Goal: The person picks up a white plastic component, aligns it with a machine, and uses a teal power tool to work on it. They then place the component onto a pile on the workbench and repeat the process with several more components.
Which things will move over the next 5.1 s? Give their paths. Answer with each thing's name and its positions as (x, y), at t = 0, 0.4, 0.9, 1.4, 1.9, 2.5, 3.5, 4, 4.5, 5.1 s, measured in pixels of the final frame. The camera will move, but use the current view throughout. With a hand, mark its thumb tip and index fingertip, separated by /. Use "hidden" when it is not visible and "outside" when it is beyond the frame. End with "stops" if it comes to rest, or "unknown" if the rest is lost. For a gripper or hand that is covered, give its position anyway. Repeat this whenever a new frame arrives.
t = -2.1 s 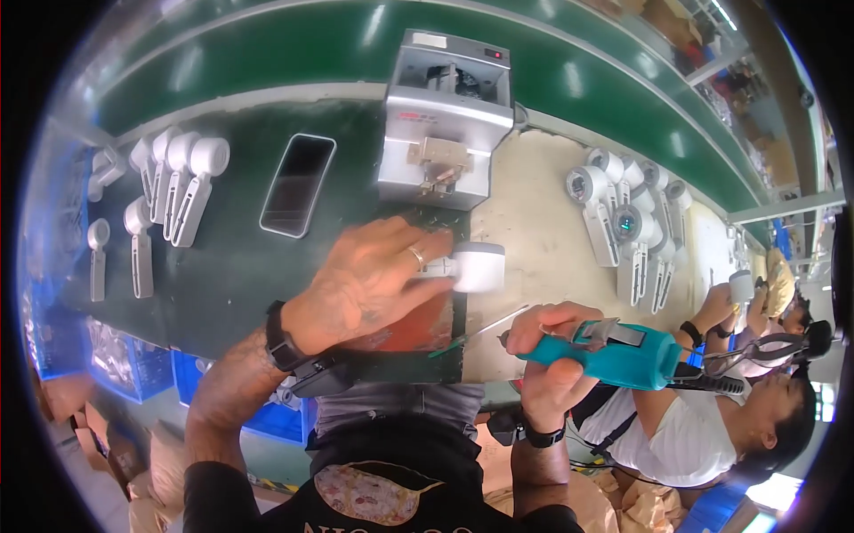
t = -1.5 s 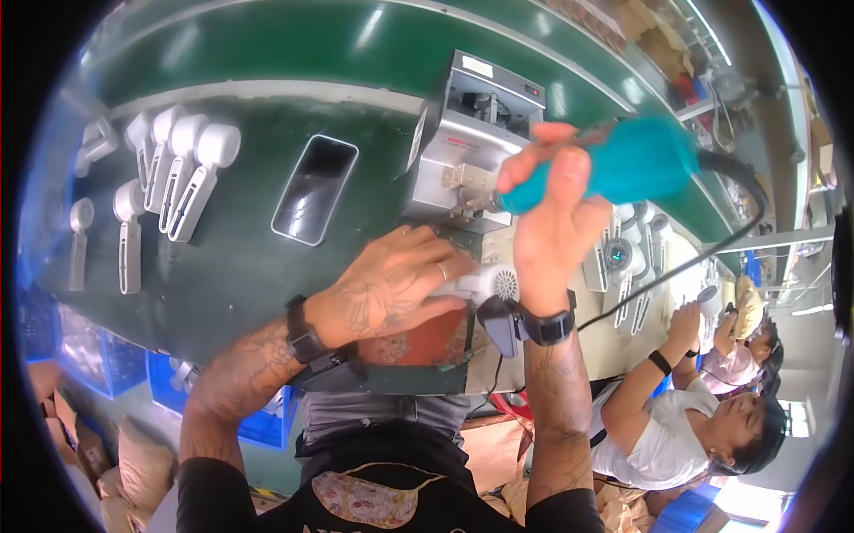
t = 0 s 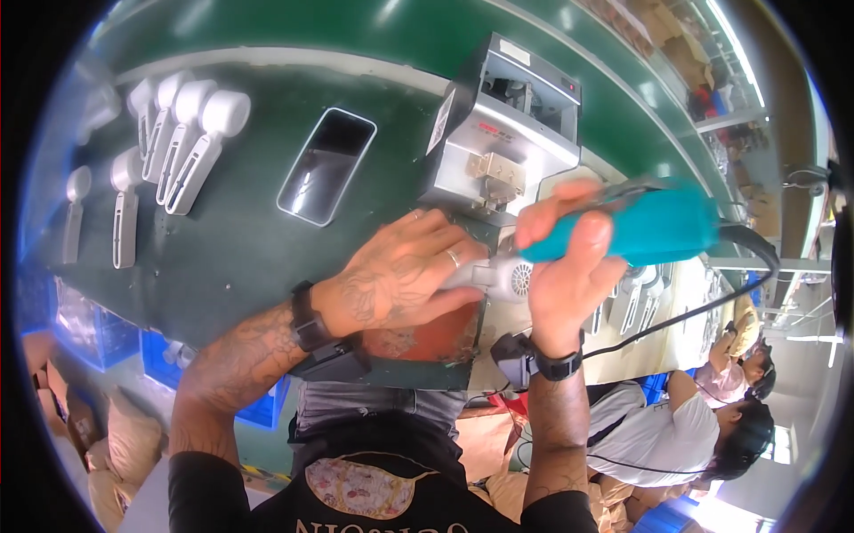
teal electric screwdriver: (621, 229) (614, 168) (623, 291) (614, 294) (615, 319) (634, 439) (628, 400) (620, 381) (648, 196) (631, 263)
white handheld fan: (486, 276) (478, 276) (482, 275) (485, 274) (485, 308) (234, 151) stops
white handheld fan: (608, 245) (608, 245) (608, 245) (608, 245) (608, 245) (608, 245) (547, 292) (494, 308) (486, 294) (491, 286)
left hand: (467, 291)/(477, 255) (460, 291)/(484, 255) (458, 284)/(480, 256) (459, 283)/(480, 253) (449, 314)/(475, 294) (524, 290)/(530, 259) (521, 307)/(535, 284) (465, 327)/(473, 297) (467, 310)/(478, 265) (472, 307)/(484, 264)
right hand: (591, 214)/(550, 195) (590, 150)/(549, 143) (615, 306)/(566, 241) (579, 299)/(549, 262) (614, 335)/(570, 292) (623, 463)/(600, 401) (612, 418)/(593, 361) (598, 409)/(575, 323) (640, 177)/(590, 144) (629, 262)/(577, 210)

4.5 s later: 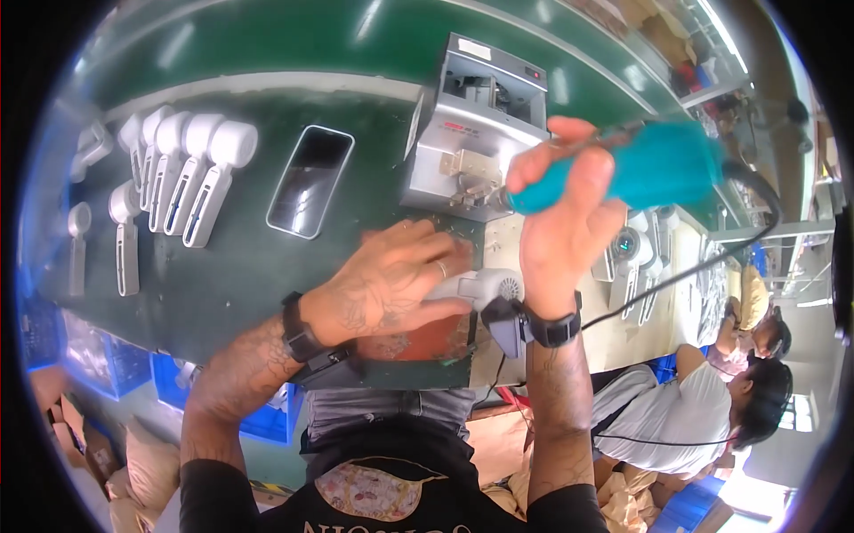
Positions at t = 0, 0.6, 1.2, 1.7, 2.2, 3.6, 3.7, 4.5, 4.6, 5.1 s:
teal electric screwdriver: (618, 171) (608, 239) (587, 243) (593, 153) (618, 260) (635, 403) (636, 403) (631, 444) (629, 439) (593, 341)
white handheld fan: (471, 286) (477, 280) (473, 280) (467, 278) (476, 281) (252, 179) (246, 174) (223, 178) stops
white handheld fan: (624, 264) (624, 264) (624, 264) (624, 264) hidden hidden hidden (631, 268) (621, 265) (491, 293)
left hand: (458, 306)/(465, 261) (464, 302)/(471, 259) (460, 300)/(465, 256) (456, 298)/(461, 259) (453, 291)/(464, 257) (251, 213)/(247, 179) (240, 209)/(235, 176) (627, 310)/(634, 285) (615, 310)/(627, 286) (458, 302)/(492, 276)
right hand: (604, 151)/(556, 128) (602, 237)/(551, 195) (563, 246)/(530, 227) (567, 136)/(533, 123) (614, 250)/(552, 208) (648, 427)/(604, 374) (644, 428)/(600, 373) (610, 464)/(596, 410) (609, 461)/(595, 405) (568, 351)/(546, 311)

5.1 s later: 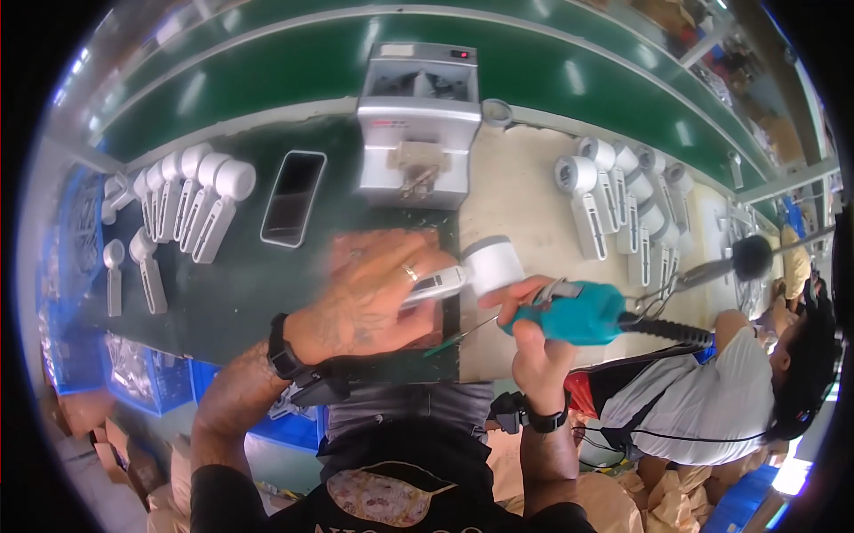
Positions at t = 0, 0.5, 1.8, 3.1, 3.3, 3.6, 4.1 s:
teal electric screwdriver: (567, 316) (598, 272) (498, 179) (509, 194) (505, 223) (499, 230) (538, 266)
white handheld fan: (456, 277) (427, 262) (423, 259) (421, 261) (422, 259) (424, 261) (427, 277)
left hand: (420, 289)/(447, 258) (421, 272)/(422, 245) (425, 285)/(424, 247) (414, 275)/(417, 243) (413, 272)/(417, 242) (414, 274)/(419, 245) (413, 290)/(425, 260)
right hand: (523, 327)/(516, 290) (614, 284)/(548, 214) (457, 186)/(453, 180) (482, 185)/(461, 171) (475, 231)/(466, 199) (450, 234)/(456, 219) (518, 283)/(492, 245)

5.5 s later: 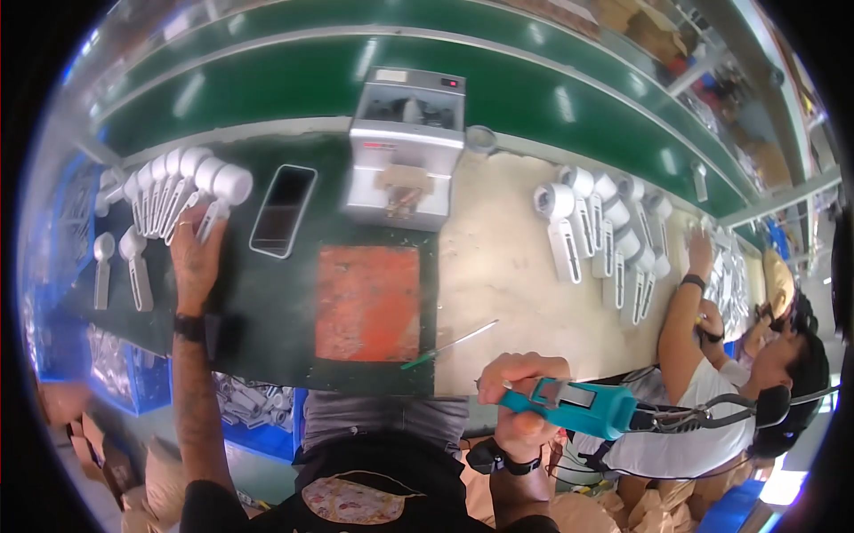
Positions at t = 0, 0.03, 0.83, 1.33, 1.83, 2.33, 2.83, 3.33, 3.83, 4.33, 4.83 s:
teal electric screwdriver: (567, 404) (568, 406) (575, 426) (563, 367) (462, 129) (474, 203) (471, 203) (475, 189) (457, 138) (478, 235) (493, 290)
white handheld fan: (562, 229) (562, 229) (552, 212) (421, 281) (369, 260) (368, 261) (381, 259) (381, 262) (381, 265) (385, 259) (415, 263)
left hand: (220, 221)/(206, 205) (222, 221)/(207, 204) (554, 239)/(539, 221) (419, 302)/(422, 278) (401, 290)/(404, 255) (404, 291)/(403, 256) (403, 291)/(404, 256) (403, 293)/(402, 259) (397, 288)/(407, 253) (397, 279)/(402, 254) (399, 304)/(414, 265)
right hand: (524, 431)/(521, 367) (524, 432)/(522, 367) (538, 448)/(529, 385) (531, 384)/(515, 329) (425, 118)/(420, 120) (457, 198)/(443, 181) (437, 207)/(439, 199) (446, 178)/(434, 189) (422, 128)/(417, 146) (443, 239)/(447, 216) (431, 305)/(443, 277)

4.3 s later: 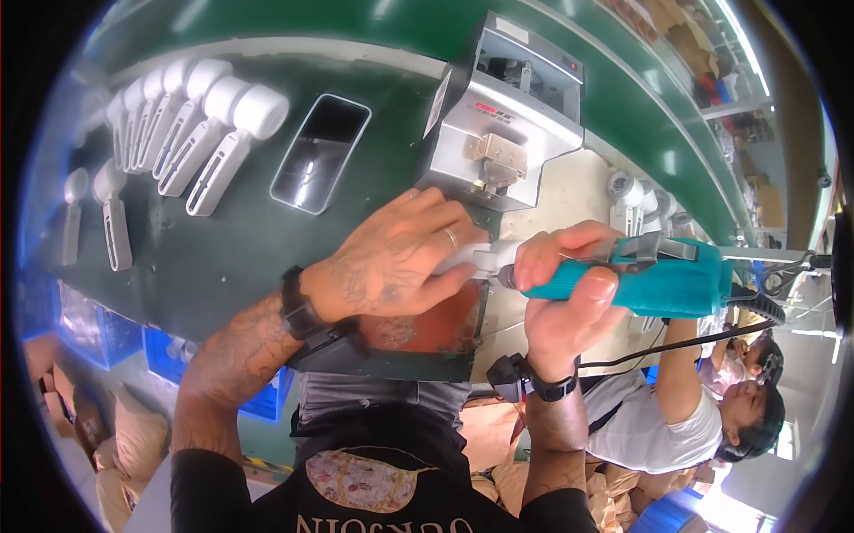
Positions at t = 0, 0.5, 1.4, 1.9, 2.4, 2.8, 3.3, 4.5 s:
teal electric screwdriver: (624, 280) (615, 330) (643, 377) (640, 411) (633, 412) (630, 410) (623, 398) (658, 186)
white handheld fan: (482, 259) (493, 276) (127, 193) (145, 221) stops
white handheld fan: hidden hidden hidden hidden (578, 225) (551, 220) (584, 274) (486, 276)
left hand: (461, 267)/(474, 240) (458, 295)/(482, 254) (145, 231)/(121, 202) (293, 184)/(289, 142) (536, 283)/(533, 274) (561, 247)/(560, 226) (547, 300)/(569, 267) (468, 287)/(481, 251)
right hand: (612, 288)/(567, 230) (560, 340)/(548, 294) (660, 386)/(623, 343) (624, 431)/(607, 378) (606, 434)/(600, 377) (597, 432)/(595, 380) (603, 419)/(581, 363) (658, 170)/(592, 130)

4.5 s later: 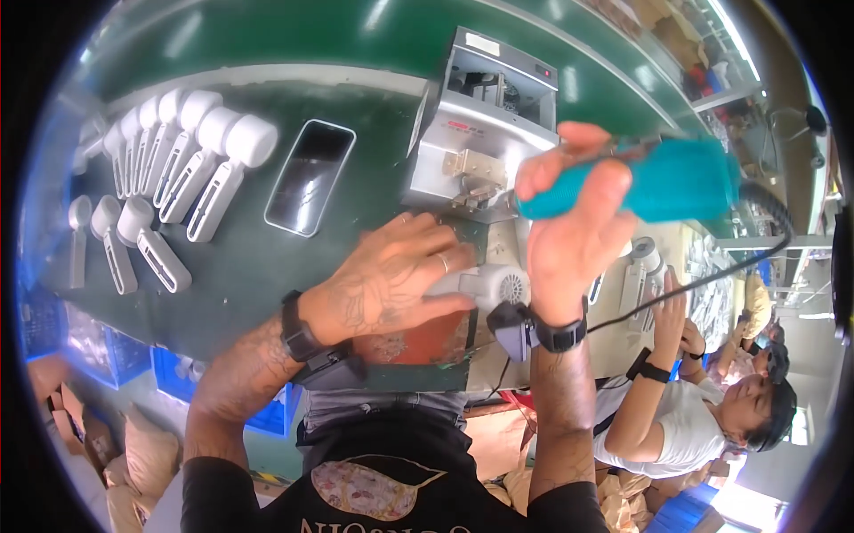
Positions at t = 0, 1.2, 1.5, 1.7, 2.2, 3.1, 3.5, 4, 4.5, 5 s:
teal electric screwdriver: (630, 184) (590, 227) (592, 215) (596, 162) (616, 269) (603, 311) (637, 410) (640, 408) (626, 433) (593, 367)
white handheld fan: (472, 285) (468, 270) (465, 273) (464, 272) (467, 271) (473, 311) (116, 219) (116, 247) stops
white handheld fan: (546, 204) (546, 204) (546, 204) (546, 204) (546, 204) (546, 204) (546, 204) (546, 204) (525, 196) (505, 280)
left hand: (458, 296)/(469, 261) (458, 289)/(459, 254) (459, 288)/(458, 254) (453, 288)/(463, 252) (448, 281)/(462, 252) (450, 314)/(465, 292) (146, 254)/(128, 231) (162, 210)/(151, 187) (515, 228)/(529, 211) (499, 296)/(526, 262)
right hand: (625, 169)/(563, 136) (555, 229)/(524, 217) (567, 207)/(529, 192) (573, 142)/(535, 132) (610, 278)/(554, 222) (613, 310)/(568, 273) (672, 439)/(629, 373) (632, 439)/(594, 373) (585, 456)/(578, 395) (566, 381)/(541, 329)

